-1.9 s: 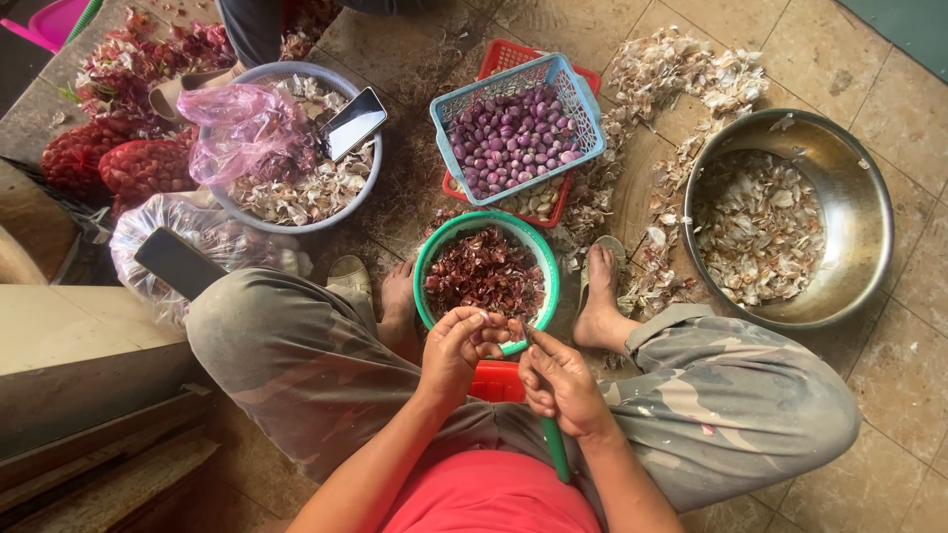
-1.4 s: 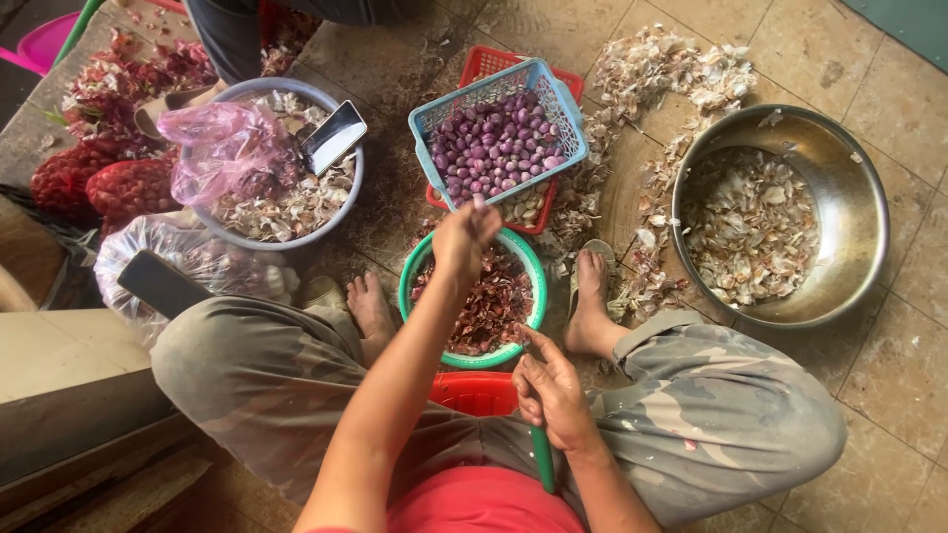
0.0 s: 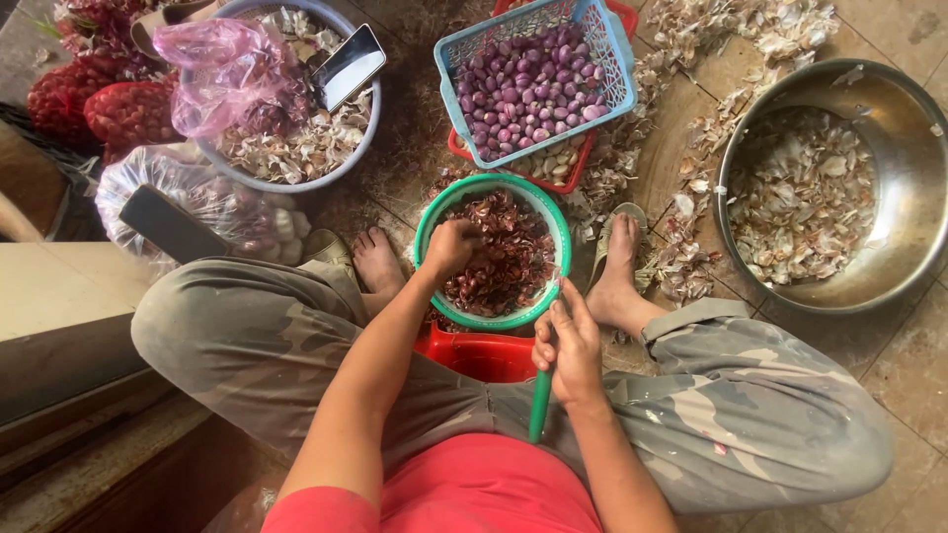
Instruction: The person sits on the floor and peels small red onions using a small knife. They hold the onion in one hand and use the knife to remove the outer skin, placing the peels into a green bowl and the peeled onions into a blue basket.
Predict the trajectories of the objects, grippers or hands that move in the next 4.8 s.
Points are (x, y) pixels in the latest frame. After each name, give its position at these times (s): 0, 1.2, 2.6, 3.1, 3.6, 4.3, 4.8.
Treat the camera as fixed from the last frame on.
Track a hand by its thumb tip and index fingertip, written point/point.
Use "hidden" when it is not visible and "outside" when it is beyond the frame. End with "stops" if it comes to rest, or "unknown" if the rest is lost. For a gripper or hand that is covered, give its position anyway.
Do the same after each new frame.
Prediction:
small knife with green handle: (545, 378) (605, 366) (537, 413) (535, 416) (538, 415) (539, 422) (533, 409)
left hand: (483, 248)/(489, 242) (621, 243)/(629, 211) (503, 335)/(502, 306) (499, 344)/(494, 311) (504, 353)/(497, 324) (499, 341)/(503, 305) (517, 332)/(510, 310)
right hand: (558, 304)/(566, 278) (660, 311)/(657, 301) (521, 362)/(516, 310) (525, 371)/(510, 316) (518, 378)/(507, 322) (537, 358)/(521, 336) (528, 332)/(523, 320)

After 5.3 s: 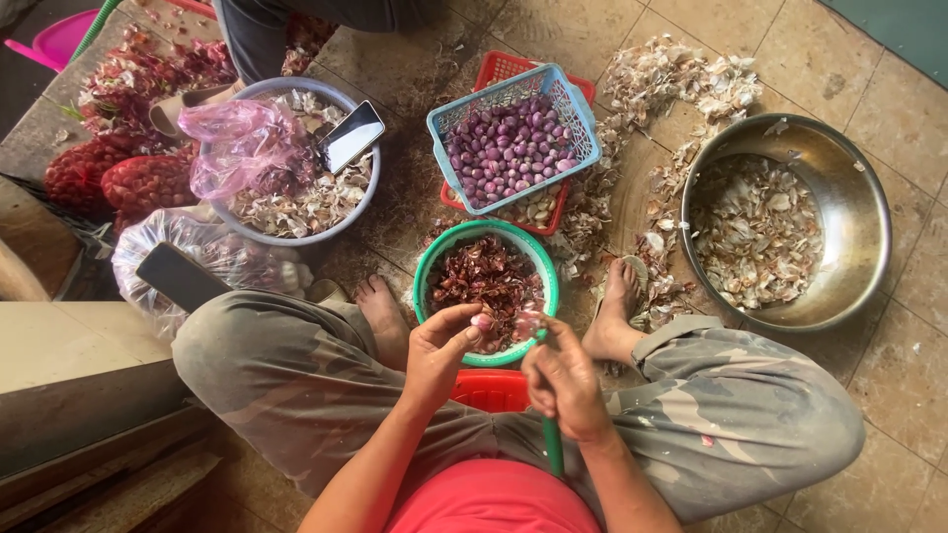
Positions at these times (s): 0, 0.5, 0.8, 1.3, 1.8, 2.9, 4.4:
small knife with green handle: (550, 415) (533, 419) (530, 416) (537, 419) (543, 422) (536, 420) (534, 417)
small red onion: (481, 321) (490, 331) (491, 333) (495, 337) (489, 335) stops
left hand: (477, 333)/(477, 306) (486, 343)/(487, 319) (490, 346)/(488, 323) (491, 349)/(497, 324) (488, 353)/(486, 312) (479, 339)/(483, 312) (493, 345)/(479, 321)
right hand: (541, 350)/(531, 318) (521, 361)/(508, 327) (510, 368)/(503, 326) (528, 356)/(518, 332) (523, 368)/(507, 330) (519, 362)/(510, 316) (507, 365)/(499, 320)

